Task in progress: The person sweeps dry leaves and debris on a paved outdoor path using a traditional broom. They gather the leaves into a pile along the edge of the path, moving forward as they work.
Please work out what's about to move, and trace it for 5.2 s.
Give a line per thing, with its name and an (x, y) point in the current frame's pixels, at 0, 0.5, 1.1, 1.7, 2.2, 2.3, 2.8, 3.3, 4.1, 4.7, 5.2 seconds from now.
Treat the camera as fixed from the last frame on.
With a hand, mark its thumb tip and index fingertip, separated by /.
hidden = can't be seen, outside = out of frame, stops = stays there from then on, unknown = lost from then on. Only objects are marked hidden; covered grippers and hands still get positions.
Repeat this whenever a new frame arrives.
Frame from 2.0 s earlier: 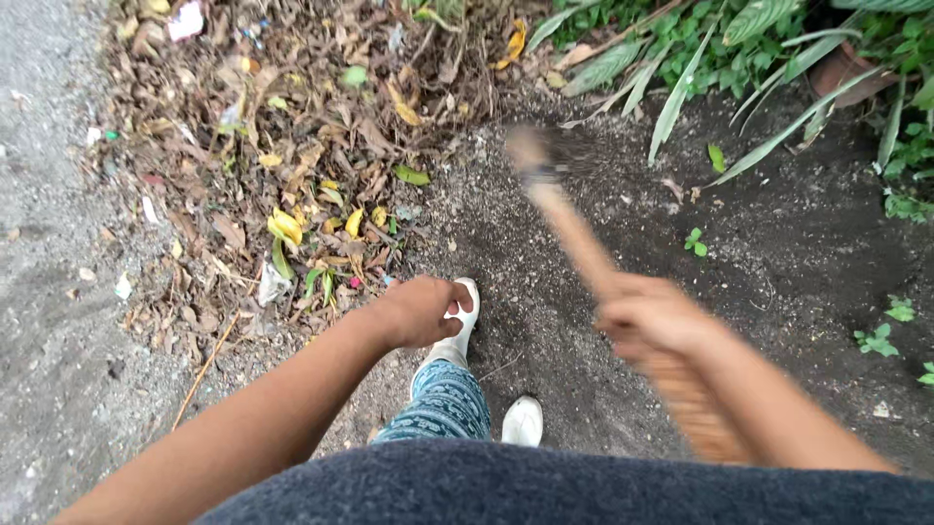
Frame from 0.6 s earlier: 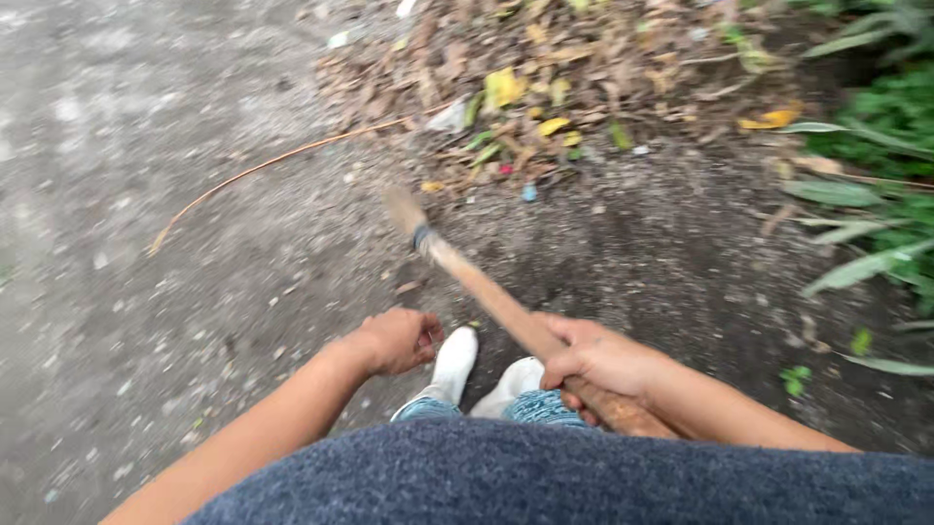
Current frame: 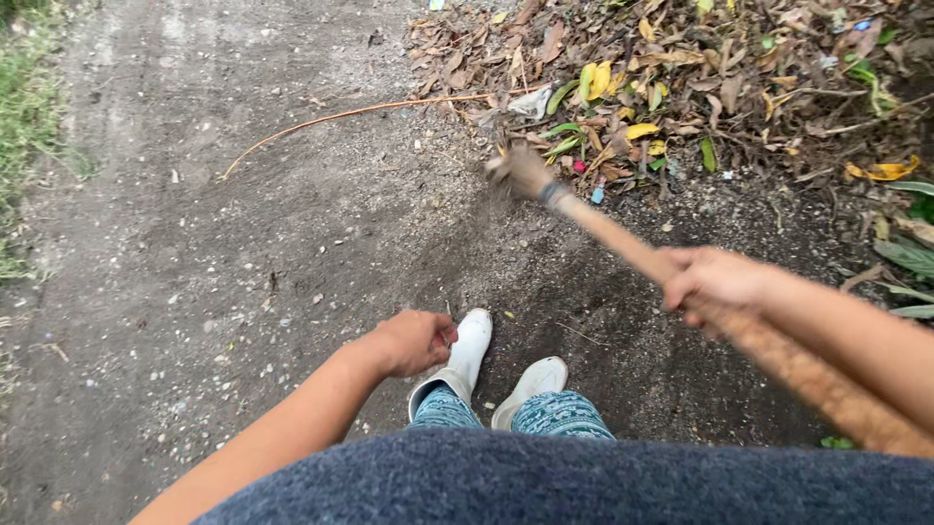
wooden-handled stick broom: (657, 267) (810, 66) (470, 334) (696, 50) (433, 275) (387, 327) (564, 165) (628, 37) (567, 103) outside (340, 152)
long thin orange stem: (350, 112) (350, 112) (350, 112) (381, 15) (286, 19) (286, 19) (286, 19) (286, 19) (286, 19) outside outside
pile of dry leaves and litter: (657, 88) (641, 60) (589, 88) (588, 66) (435, 60) (435, 60) (525, 62) (571, 19) outside outside outside
left hand: (441, 356)/(446, 340) (418, 341)/(427, 327) (365, 330)/(372, 314) (368, 325)/(377, 309) (365, 337)/(374, 324) (349, 356)/(357, 343) (362, 318)/(370, 306) (361, 303)/(368, 290) (403, 212)/(406, 206) (395, 175)/(401, 170) (272, 198)/(283, 192)
right hand: (661, 304)/(641, 263) (771, 166)/(749, 120) (527, 385)/(502, 344) (721, 120)/(709, 90) (494, 319)/(469, 288) (442, 358)/(413, 336) (572, 190)/(562, 175) (654, 98)/(640, 81) (587, 120)/(572, 114) outside (390, 178)/(380, 168)

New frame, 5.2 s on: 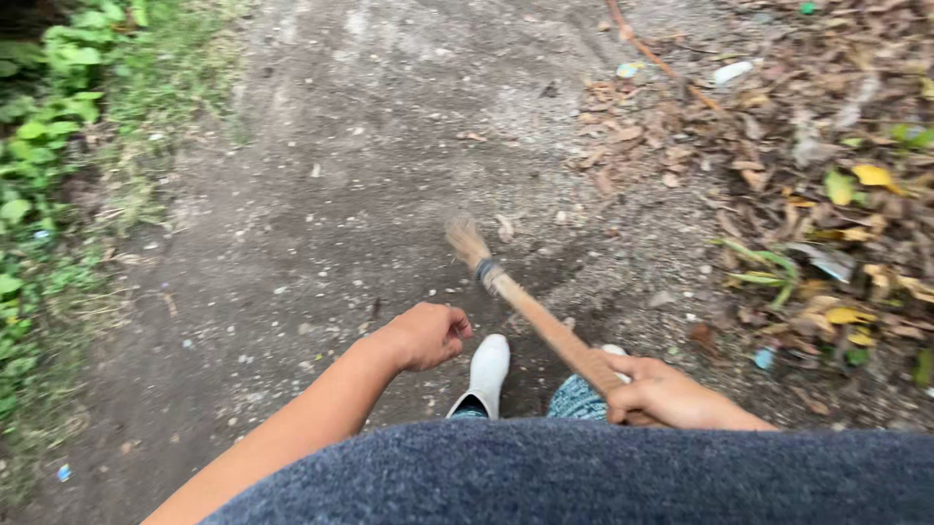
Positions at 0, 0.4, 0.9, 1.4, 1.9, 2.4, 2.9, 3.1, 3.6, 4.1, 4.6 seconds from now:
wooden-handled stick broom: (552, 331) (753, 278) (802, 261) (396, 373) (728, 241) (580, 209) (827, 140) (925, 105) outside (512, 45) outside
long thin orange stem: (642, 51) (642, 51) (642, 51) (642, 51) (642, 51) (642, 51) outside outside (840, 14) stops
pile of dry leaves and litter: (817, 190) (783, 173) (832, 159) (616, 187) (755, 155) (832, 71) outside outside outside outside outside
left hand: (455, 348)/(464, 335) (434, 351)/(445, 341) (446, 350)/(456, 337) (352, 417)/(361, 402) (406, 328)/(416, 314) (483, 242)/(492, 235) (566, 147)/(573, 144) (573, 129)/(582, 128) (531, 104)/(541, 109) (440, 37)/(450, 43) (456, 32)/(468, 37)
right hand: (621, 413)/(589, 359) (769, 327)/(765, 305) (820, 349)/(795, 307) (449, 413)/(423, 383) (724, 287)/(722, 258) (614, 260)/(599, 229) (822, 169)/(823, 143) (918, 131)/(915, 111) outside (527, 78)/(527, 79) (697, 27)/(728, 18)

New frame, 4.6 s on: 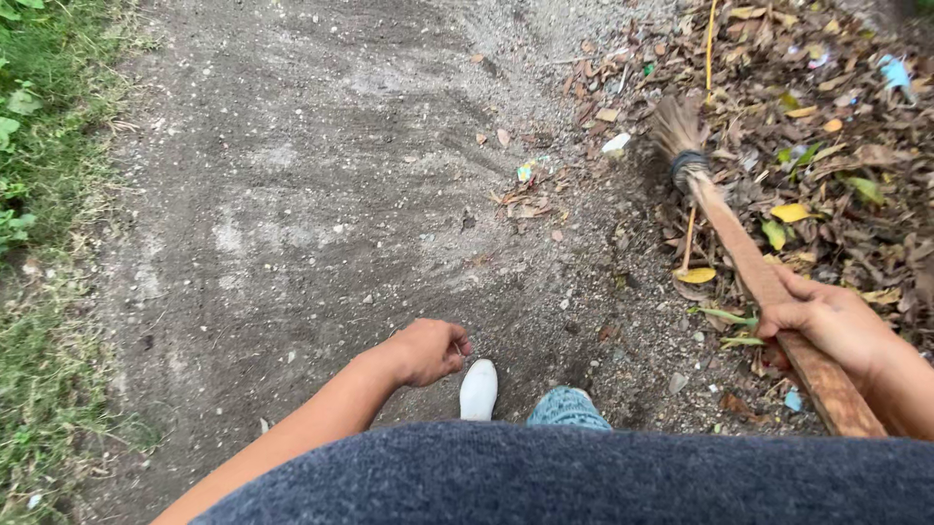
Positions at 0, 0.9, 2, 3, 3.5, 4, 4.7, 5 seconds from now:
wooden-handled stick broom: (752, 265) (745, 216) (769, 190) (730, 78) (570, 136) (745, 44) (510, 121) (651, 77)
pile of dry leaves and litter: (810, 175) (813, 111) (875, 84) (800, 23) (738, 36) (756, 18) (672, 9) (719, 16)
brown cardboard scrap: hidden (593, 141) (644, 58) (751, 52) stops
colorful snack wrapper: hidden hidden hidden hidden hidden outside (647, 79) (647, 79)
left hand: (454, 364)/(462, 352) (517, 304)/(523, 296) (556, 246)/(559, 241) (489, 149)/(499, 149) (441, 138)/(450, 138) (445, 130)/(456, 133) (397, 140)/(410, 143) (419, 125)/(429, 128)
right hand: (755, 326)/(746, 269) (764, 254)/(750, 220) (785, 242)/(768, 194) (723, 126)/(731, 90) (569, 154)/(572, 139) (722, 77)/(736, 45) (522, 142)/(518, 133) (645, 99)/(651, 75)

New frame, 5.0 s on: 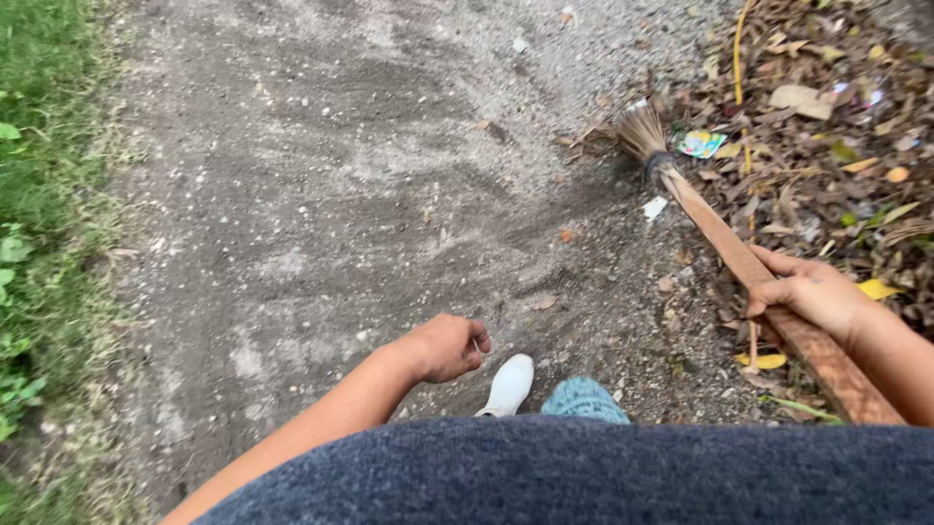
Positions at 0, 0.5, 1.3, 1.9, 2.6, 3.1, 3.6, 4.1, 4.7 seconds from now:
wooden-handled stick broom: (744, 265) (587, 237) (763, 87) (663, 82) (559, 161) (488, 63) (636, 86) outside outside
pile of dry leaves and litter: (825, 190) (850, 118) (850, 118) (773, 27) outside outside outside (857, 220) (857, 220)
left hand: (473, 362)/(483, 350) (499, 300)/(505, 289) (560, 174)/(566, 175) (436, 112)/(448, 116) (416, 100)/(429, 104) (401, 95)/(414, 99) (412, 94)/(422, 97) (456, 66)/(467, 70) outside/(572, 7)
right hand: (746, 305)/(739, 251) (611, 269)/(591, 234) (771, 127)/(770, 94) (649, 102)/(672, 86) (575, 187)/(595, 169) (488, 95)/(504, 86) (628, 114)/(642, 107) (578, 5)/outside (792, 9)/outside

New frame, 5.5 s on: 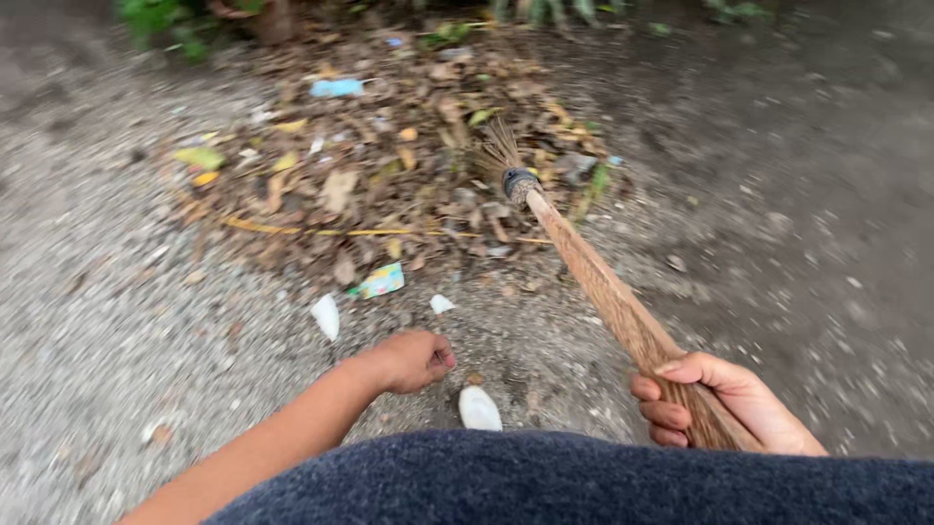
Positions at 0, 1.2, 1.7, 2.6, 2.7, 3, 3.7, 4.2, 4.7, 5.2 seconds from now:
wooden-handled stick broom: (613, 299) (812, 230) (720, 190) (726, 188) (775, 219) (746, 263) (716, 228) (790, 322) (667, 334) (620, 256)
long thin orange stem: (365, 232) (365, 232) (365, 232) (365, 232) (365, 232) (365, 232) (594, 149) (309, 212) stops
pile of dry leaves and litter: (394, 160) (394, 160) (394, 160) (650, 45) (666, 62) (666, 62) (659, 78) (690, 126) (560, 137) (523, 108)
left hand: (445, 377)/(450, 365) (769, 234)/(806, 221) (679, 190)/(690, 181) (696, 200)/(701, 187) (739, 235)/(750, 225) (710, 275)/(721, 271) (685, 241)/(690, 232) (744, 329)/(758, 325) (634, 342)/(645, 337) (590, 265)/(598, 263)
right hand: (667, 364)/(651, 385) (847, 244)/(810, 243) (726, 166)/(711, 171) (781, 199)/(724, 183) (821, 234)/(771, 217) (772, 260)/(749, 262) (757, 235)/(715, 223) (844, 342)/(789, 320) (695, 331)/(679, 332) (658, 272)/(617, 261)

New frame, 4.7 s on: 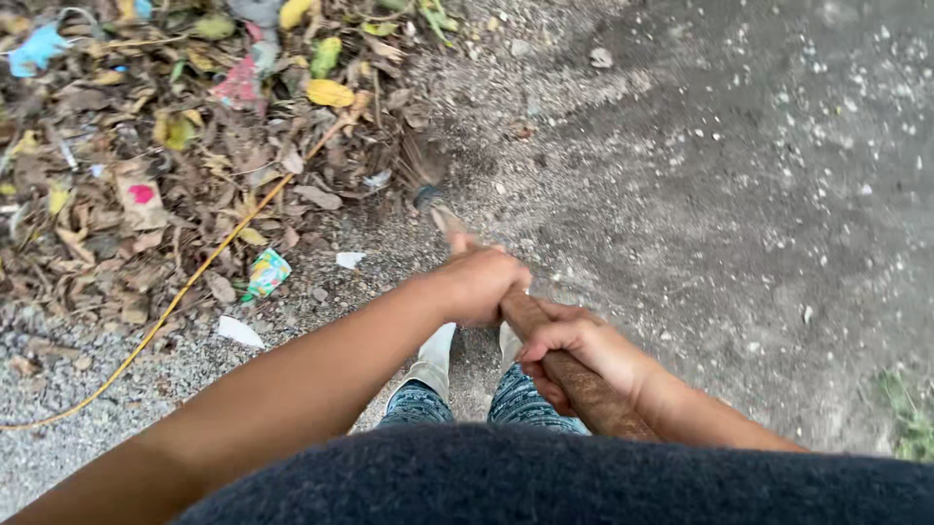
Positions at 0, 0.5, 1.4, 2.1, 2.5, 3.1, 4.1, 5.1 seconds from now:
wooden-handled stick broom: (522, 314) (373, 322) (484, 350) (722, 343) (647, 214) (677, 85) outside outside
pile of dry leaves and litter: (190, 146) (47, 164) (164, 145) (384, 85) (356, 50) (208, 81) stops
left hand: (501, 313)/(513, 300) (358, 324)/(369, 313) (471, 359)/(482, 347) (692, 354)/(712, 346) (614, 239)/(619, 220) (645, 117)/(655, 103) outside outside
right hand: (532, 346)/(522, 336) (390, 404)/(359, 356) (518, 410)/(479, 371) (758, 389)/(742, 386) (732, 245)/(673, 232) (728, 78)/(696, 92) outside outside

